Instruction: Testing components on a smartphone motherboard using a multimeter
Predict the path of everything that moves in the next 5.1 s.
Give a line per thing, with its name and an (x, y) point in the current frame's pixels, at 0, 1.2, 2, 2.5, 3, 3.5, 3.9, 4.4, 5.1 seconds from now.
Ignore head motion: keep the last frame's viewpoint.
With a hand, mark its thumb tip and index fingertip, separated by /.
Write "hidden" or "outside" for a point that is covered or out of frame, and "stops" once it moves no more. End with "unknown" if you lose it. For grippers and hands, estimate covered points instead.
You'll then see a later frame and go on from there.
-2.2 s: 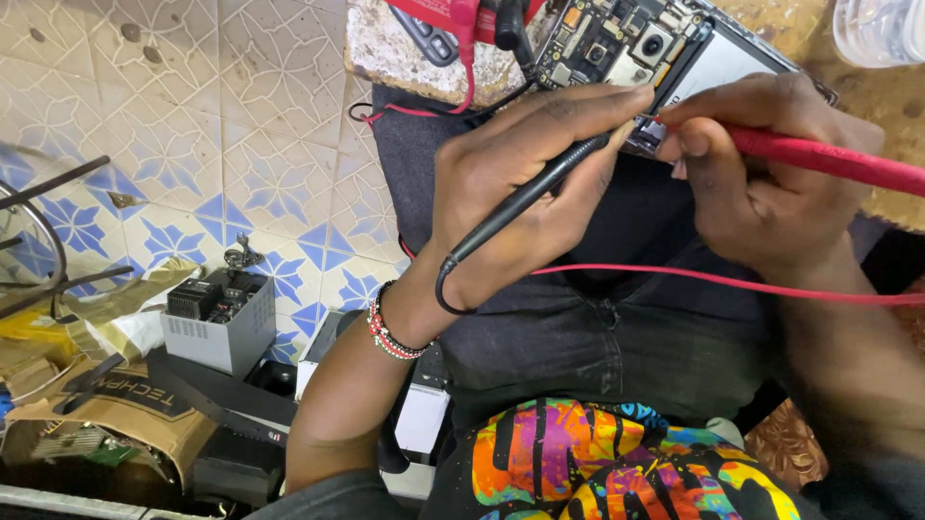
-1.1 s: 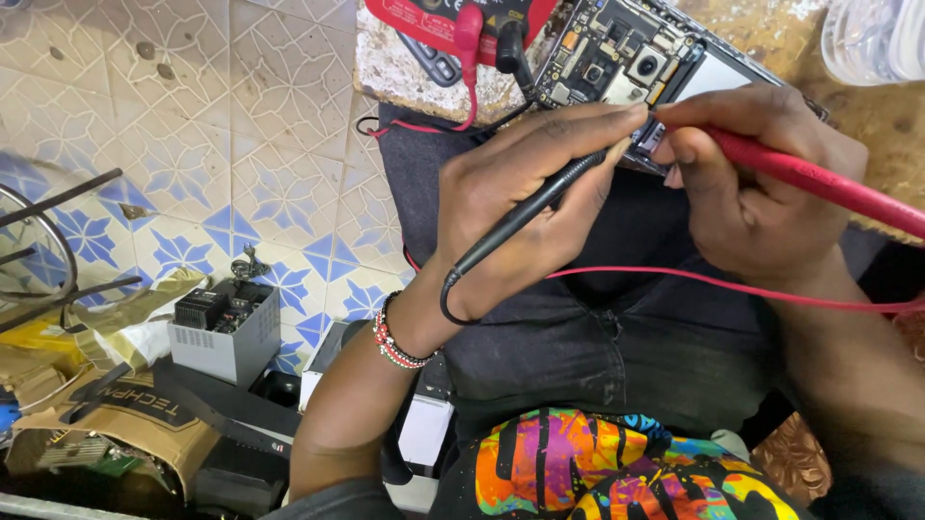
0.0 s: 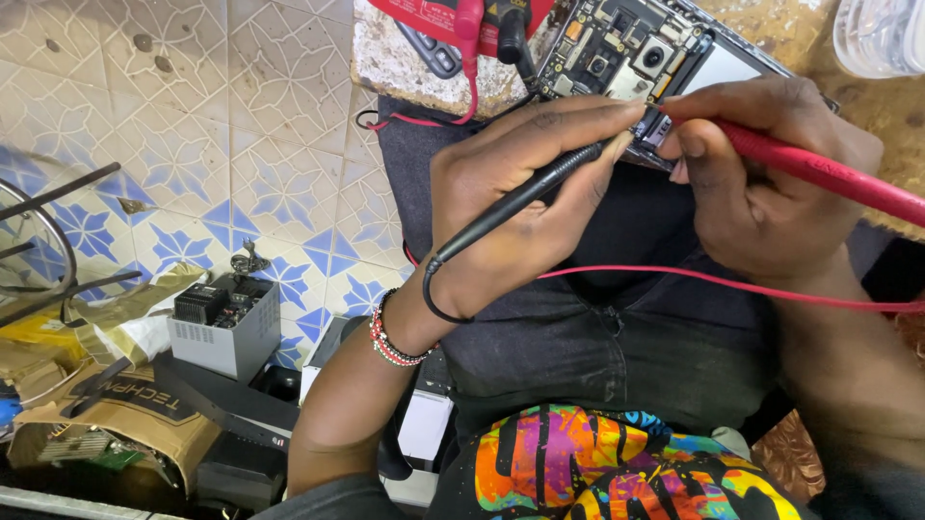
red multimeter probe: (812, 169) (817, 172) (811, 172) (815, 172) (811, 174) (800, 184) (808, 168) (812, 173) (819, 170)
right hand: (687, 117)/(680, 99) (687, 119)/(682, 97) (701, 132)/(682, 122) (689, 131)/(680, 119) (691, 136)/(673, 125) (678, 125)/(672, 119) (690, 111)/(685, 98) (687, 117)/(678, 102) (702, 123)/(697, 101)

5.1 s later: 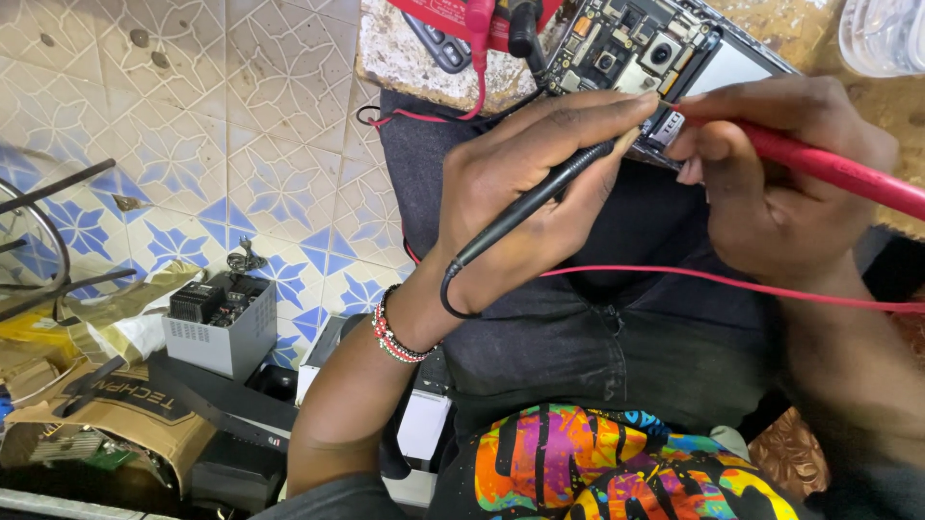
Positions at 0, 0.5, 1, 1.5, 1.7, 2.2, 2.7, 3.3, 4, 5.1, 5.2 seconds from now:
black multimeter probe: (533, 199) (531, 204) (528, 206) (528, 205) (526, 208) (523, 216) (526, 208) stops
red multimeter probe: (827, 168) (749, 147) (730, 126) (730, 146) (718, 164) (701, 165) (702, 181) (800, 171) (778, 167) (777, 177) (782, 175)
left hand: (624, 134)/(647, 108) (626, 130)/(641, 106) (624, 131)/(640, 104) (623, 128)/(636, 95) (615, 125)/(632, 94) (609, 123)/(626, 97) (608, 125)/(631, 96) (620, 123)/(638, 100) stops
right hand: (710, 120)/(704, 98) (664, 116)/(709, 95) (662, 101)/(692, 69) (667, 117)/(666, 95) (648, 120)/(701, 196) (640, 111)/(681, 220) (683, 152)/(646, 111) (717, 151)/(706, 142) (701, 138)/(684, 121) (681, 141)/(670, 133) (687, 137)/(682, 124)

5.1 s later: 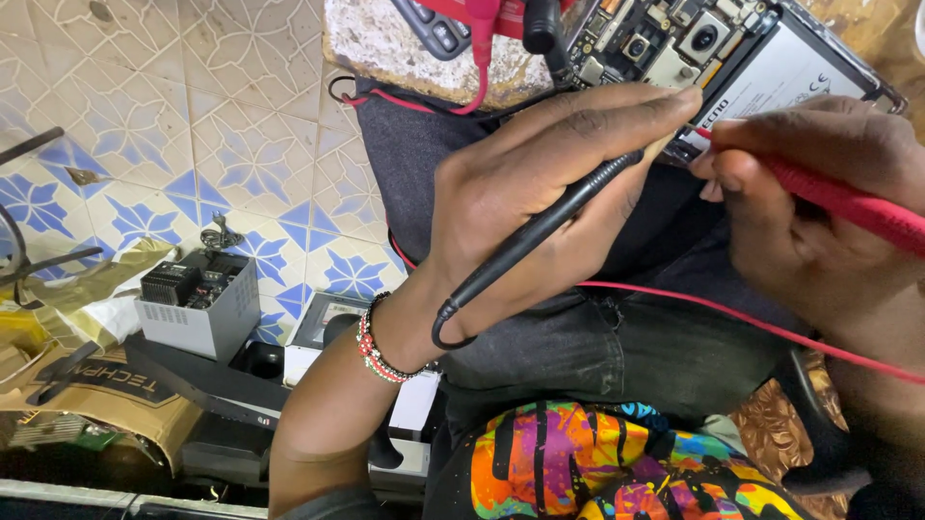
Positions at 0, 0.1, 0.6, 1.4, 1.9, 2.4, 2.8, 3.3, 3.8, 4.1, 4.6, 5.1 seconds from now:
red multimeter probe: (835, 196) (841, 194) (842, 198) (915, 196) (911, 195) (905, 192) (887, 196) (883, 196) (864, 217) (867, 191) (865, 201) (884, 195)
left hand: (654, 133)/(683, 106) (658, 135)/(693, 110) (665, 136)/(694, 113) (667, 152)/(709, 120) (668, 152)/(708, 119) (662, 149)/(705, 118) (661, 150)/(703, 120) (665, 143)/(703, 117) stops
right hand: (722, 148)/(705, 133) (730, 143)/(720, 123) (726, 144)/(715, 124) (762, 132)/(750, 100) (761, 134)/(747, 102) (777, 140)/(766, 119) (761, 142)/(736, 126) (758, 149)/(734, 127) (741, 149)/(726, 126) (771, 154)/(756, 125) (738, 135)/(717, 129) (755, 137)/(738, 119)

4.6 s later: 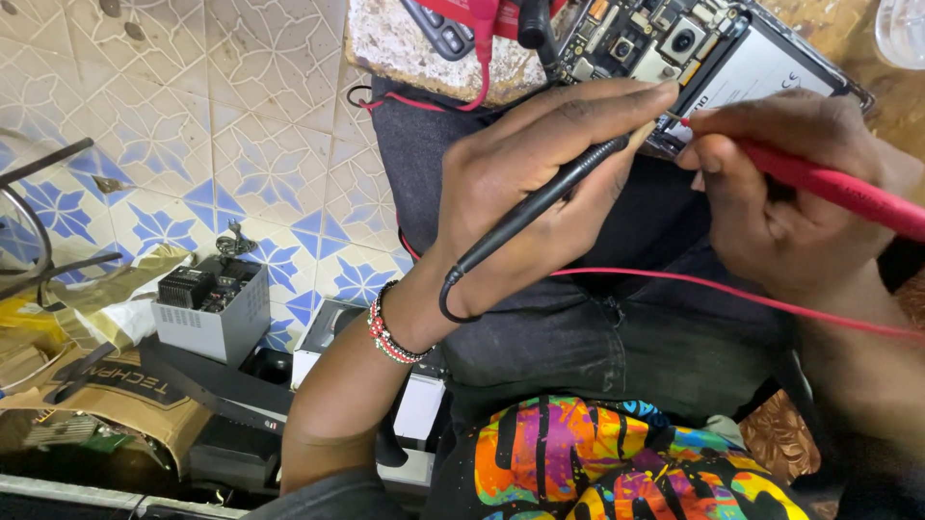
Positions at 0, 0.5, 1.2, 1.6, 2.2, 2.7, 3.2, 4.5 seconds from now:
red multimeter probe: (827, 182) (840, 174) (853, 157) (856, 159) (849, 166) (850, 163) (855, 165) (840, 167)
right hand: (710, 125)/(695, 123) (724, 125)/(712, 112) (752, 109)/(728, 104) (729, 112)/(718, 96) (725, 118)/(716, 97) (730, 112)/(725, 97) (732, 111)/(729, 97) (737, 127)/(719, 112)

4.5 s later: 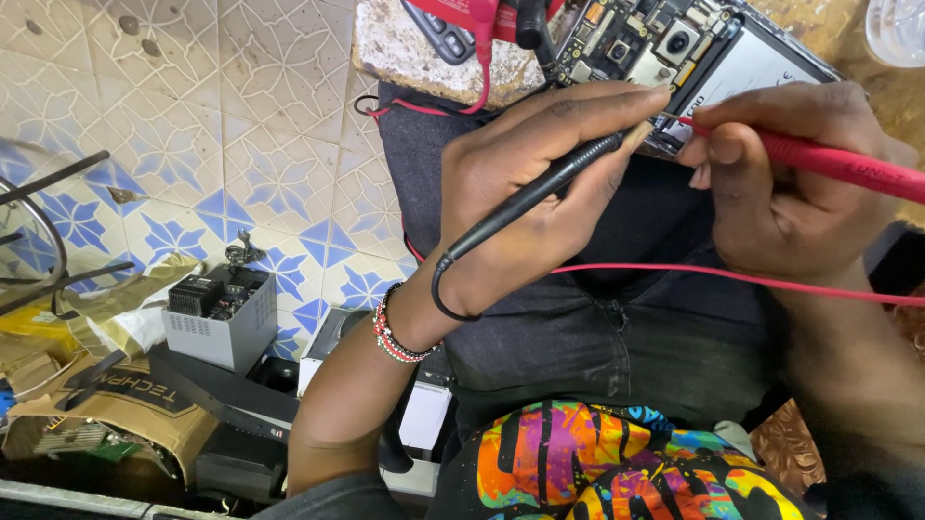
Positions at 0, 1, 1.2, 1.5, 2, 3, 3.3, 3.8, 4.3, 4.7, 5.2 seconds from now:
black multimeter probe: (532, 194) (529, 188) (529, 189) (536, 196) (548, 203) (546, 208) (548, 207) (546, 206) (544, 206) (544, 207) (522, 203)
red multimeter probe: (830, 163) (830, 164) (829, 164) (829, 167) (843, 182) (858, 162) (858, 164) (848, 164) (837, 166) (830, 182) (832, 175)
right hand: (728, 126)/(712, 112) (728, 123)/(706, 117) (729, 124)/(709, 114) (725, 125)/(707, 115) (701, 127)/(694, 115) (725, 112)/(713, 96) (731, 109)/(717, 98) (725, 117)/(713, 110) (736, 128)/(713, 121) (704, 127)/(697, 116) (704, 125)/(702, 112)

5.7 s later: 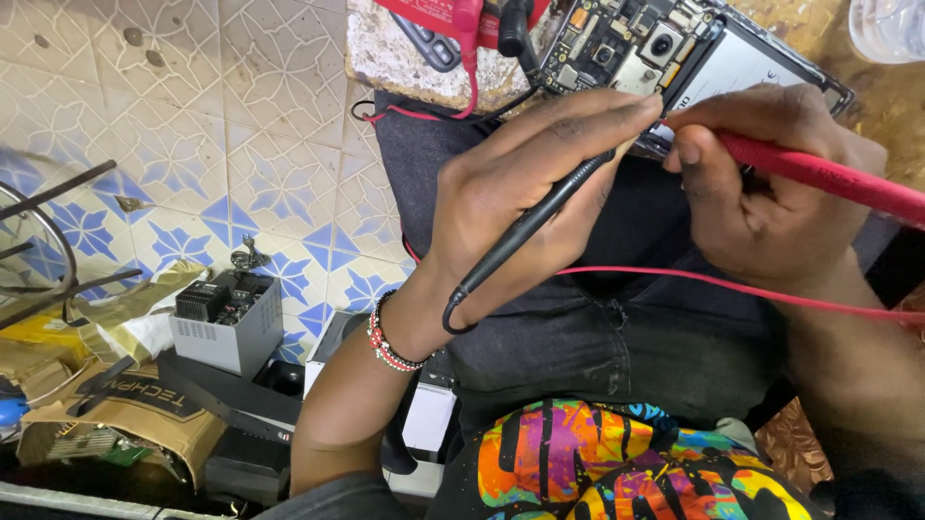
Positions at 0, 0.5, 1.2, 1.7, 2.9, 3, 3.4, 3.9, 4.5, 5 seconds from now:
black multimeter probe: (535, 218) (522, 211) (522, 203) (526, 204) (533, 205) stops
red multimeter probe: (821, 173) (819, 153) (811, 135) (812, 137) (823, 153) (825, 154) (814, 171) (815, 166) (816, 167) (831, 157)
right hand: (692, 122)/(689, 112) (690, 115)/(684, 117) (704, 110)/(695, 116) (707, 111)/(700, 109) (691, 120)/(681, 116) (701, 118)/(686, 114) (680, 139)/(669, 113) (682, 130)/(673, 110) (683, 131)/(673, 110) (710, 119)/(701, 111)

